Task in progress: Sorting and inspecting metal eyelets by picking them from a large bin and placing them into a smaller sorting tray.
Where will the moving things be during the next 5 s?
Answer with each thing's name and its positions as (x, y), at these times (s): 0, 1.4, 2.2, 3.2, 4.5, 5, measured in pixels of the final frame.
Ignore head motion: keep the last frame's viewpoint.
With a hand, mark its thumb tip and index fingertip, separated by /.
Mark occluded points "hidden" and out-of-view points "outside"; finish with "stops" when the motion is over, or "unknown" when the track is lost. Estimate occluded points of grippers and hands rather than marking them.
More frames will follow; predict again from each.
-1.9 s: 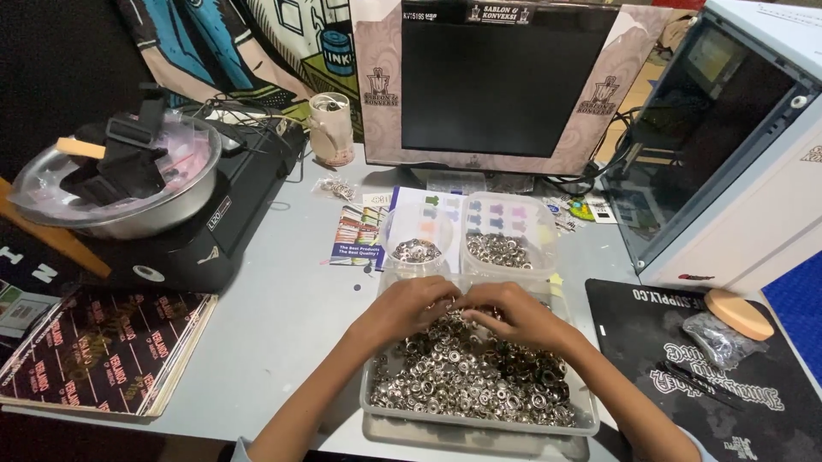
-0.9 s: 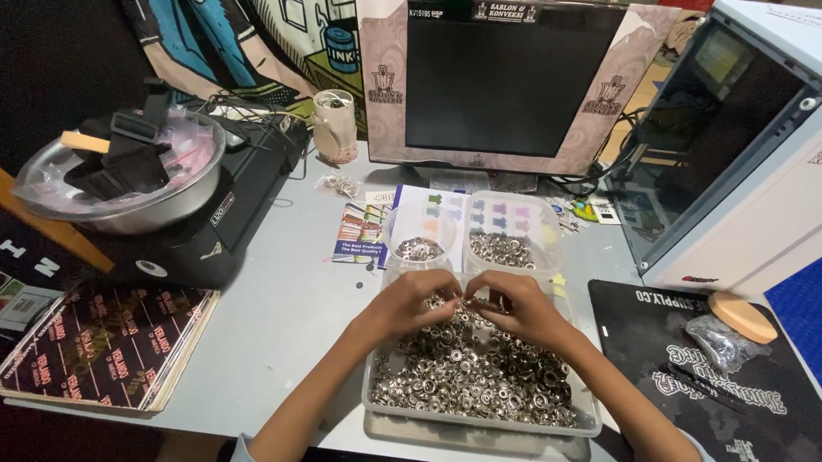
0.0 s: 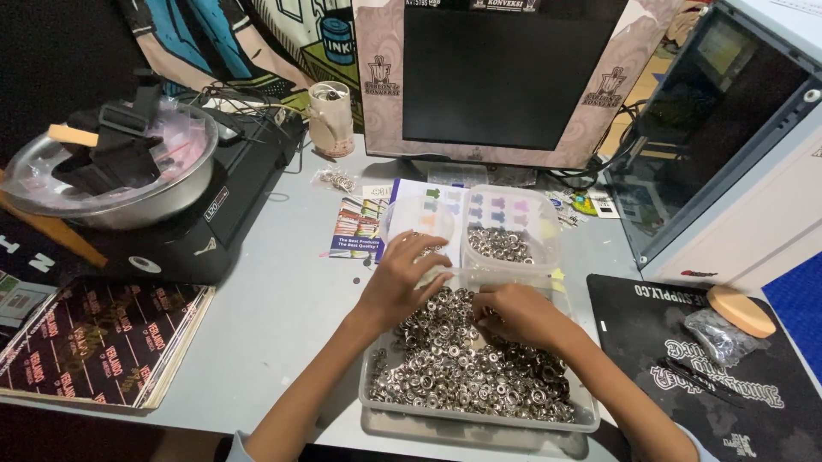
metal eyelet: hidden hidden hidden (463, 306) (416, 243) hidden
left hand: (445, 275)/(451, 267) (459, 308)/(464, 291) (425, 258)/(437, 236) (453, 316)/(465, 293) (411, 247)/(419, 238) (410, 247)/(418, 235)
right hand: (487, 325)/(477, 317) (470, 302)/(463, 300) (484, 318)/(468, 314) (468, 314)/(463, 306) (480, 334)/(480, 328) (478, 337)/(472, 321)

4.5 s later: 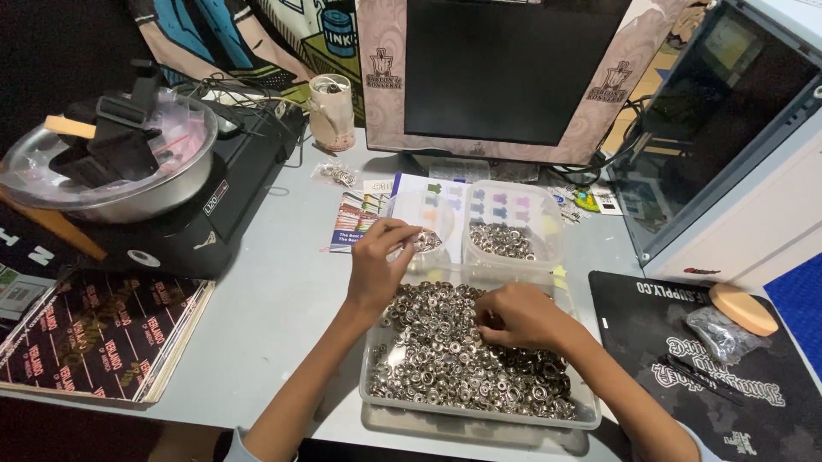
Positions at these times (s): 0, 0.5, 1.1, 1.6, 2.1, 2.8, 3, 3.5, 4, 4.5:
metal eyelet: hidden hidden (475, 317) (464, 295) (466, 295) (427, 241) hidden hidden hidden hidden
left hand: (413, 242)/(421, 233) (411, 242)/(420, 230) (447, 275)/(460, 267) (458, 305)/(466, 289) (456, 305)/(461, 296) (427, 248)/(424, 245) (418, 240)/(419, 230) (447, 271)/(456, 253) (449, 312)/(456, 286) (464, 407)/(439, 329)
right hand: (482, 330)/(481, 325) (480, 333)/(473, 317) (481, 325)/(468, 311) (471, 297)/(462, 290) (473, 297)/(463, 288) (483, 332)/(473, 322) (482, 333)/(475, 323) (486, 314)/(468, 308) (534, 264)/(522, 249) (510, 378)/(510, 341)

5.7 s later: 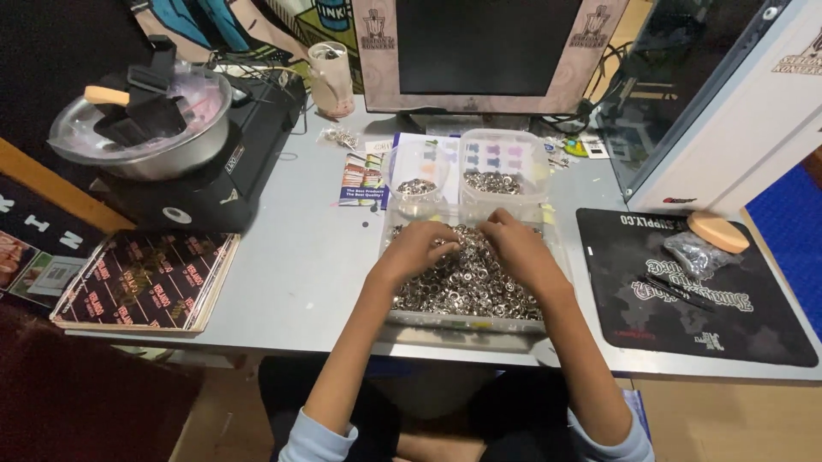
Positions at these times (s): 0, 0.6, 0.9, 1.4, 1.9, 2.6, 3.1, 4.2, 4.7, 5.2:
metal eyelet: hidden (462, 238) (484, 215) hidden hidden hidden hidden hidden hidden hidden
metal eyelet: hidden hidden hidden hidden (464, 239) (502, 197) hidden hidden hidden hidden
metal eyelet: hidden hidden hidden hidden hidden hidden hidden (466, 226) (438, 208) hidden
left hand: (453, 251)/(462, 244) (460, 245)/(463, 237) (453, 262)/(458, 247) (450, 268)/(453, 264) (462, 244)/(462, 241) (448, 260)/(452, 257) (443, 251)/(445, 239) (466, 232)/(465, 228) (436, 212)/(441, 208) (425, 207)/(442, 191)
right hand: (491, 243)/(481, 242) (475, 243)/(466, 236) (485, 225)/(476, 207) (479, 225)/(473, 223) (467, 259)/(461, 249) (505, 200)/(495, 191) (482, 219)/(475, 205) (467, 239)/(465, 212) (470, 254)/(465, 243) (473, 258)/(465, 248)

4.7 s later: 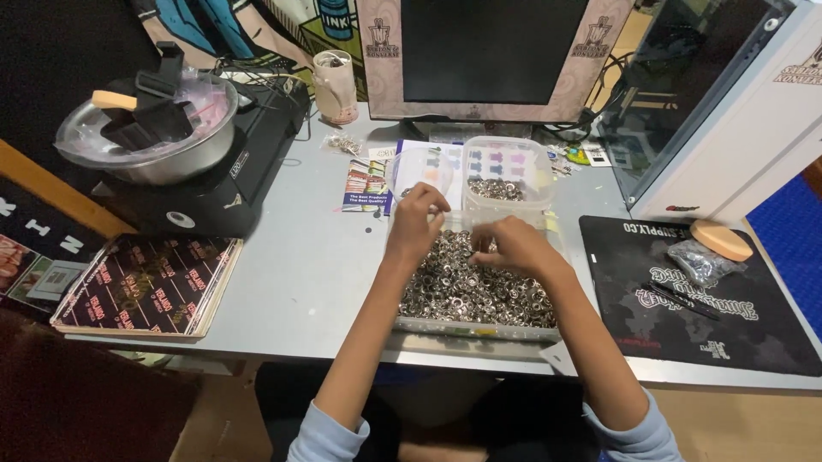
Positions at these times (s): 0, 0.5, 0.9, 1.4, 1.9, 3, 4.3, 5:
metal eyelet: hidden hidden (471, 231) (469, 234) (470, 235) (467, 233) (419, 188) hidden
left hand: (441, 217)/(446, 213) (430, 212)/(447, 196) (455, 230)/(462, 223) (462, 242)/(462, 234) (468, 244)/(466, 235) (461, 240)/(466, 232) (419, 190)/(417, 181) (459, 229)/(465, 224)
right hand: (475, 259)/(470, 247) (478, 263)/(470, 253) (485, 239)/(468, 230) (483, 239)/(467, 229) (481, 240)/(465, 230) (476, 238)/(467, 234) (479, 253)/(473, 248) (493, 251)/(486, 245)

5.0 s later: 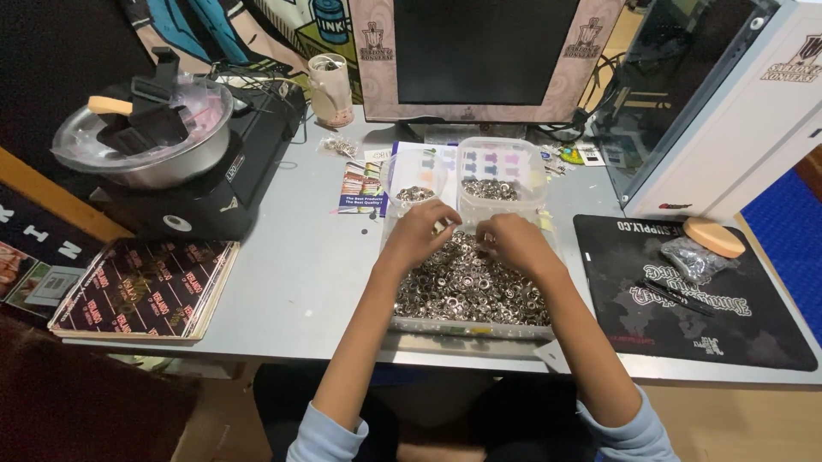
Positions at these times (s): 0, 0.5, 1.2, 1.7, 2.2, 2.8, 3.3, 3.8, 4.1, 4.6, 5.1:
metal eyelet: hidden (462, 237) (463, 234) (415, 190) hidden hidden hidden hidden hidden hidden hidden
metal eyelet: hidden hidden hidden hidden hidden hidden hidden (460, 232) (459, 227) (493, 201) hidden
left hand: (453, 229)/(460, 224) (455, 241)/(459, 231) (456, 241)/(456, 234) (412, 194)/(415, 187) (420, 201)/(417, 180) (423, 206)/(426, 194) (434, 212)/(441, 209) (451, 237)/(453, 231) (455, 235)/(455, 228) (444, 252)/(446, 244) (440, 259)/(445, 255)
right hand: (488, 250)/(481, 245) (477, 243)/(466, 235) (470, 244)/(462, 228) (459, 261)/(457, 240) (448, 315)/(430, 294) (522, 261)/(500, 254) (479, 263)/(477, 258) (481, 246)/(473, 242) (466, 232)/(464, 228) (495, 204)/(488, 201) (482, 215)/(474, 206)

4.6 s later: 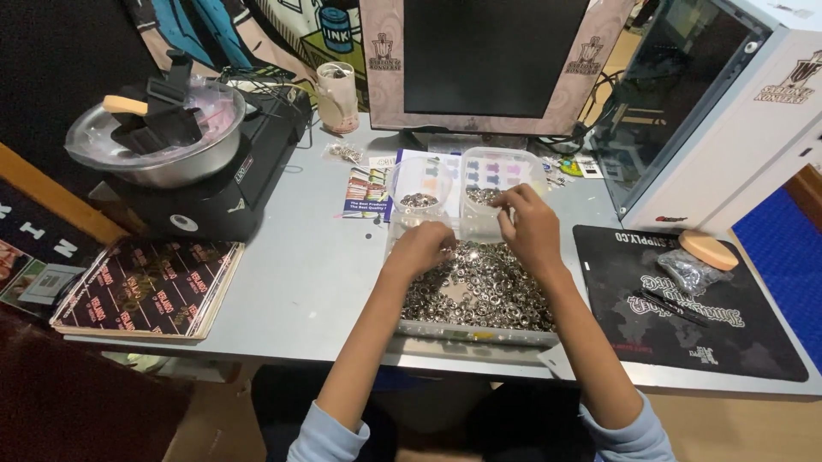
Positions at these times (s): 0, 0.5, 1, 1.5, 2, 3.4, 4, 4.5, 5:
metal eyelet: hidden hidden hidden (462, 241) (478, 226) hidden hidden hidden hidden
left hand: (448, 257)/(450, 249) (444, 263)/(449, 260) (447, 262)/(448, 260) (457, 247)/(462, 239) (449, 262)/(451, 250) (443, 262)/(451, 261) (447, 241)/(452, 237) (452, 247)/(458, 246) (450, 248)/(456, 244)
right hand: (501, 211)/(494, 208) (488, 222)/(480, 212) (471, 271)/(464, 262) (471, 251)/(466, 238) (480, 232)/(474, 228) (462, 298)/(471, 288) (470, 246)/(463, 239) (475, 248)/(466, 241) (477, 254)/(467, 244)

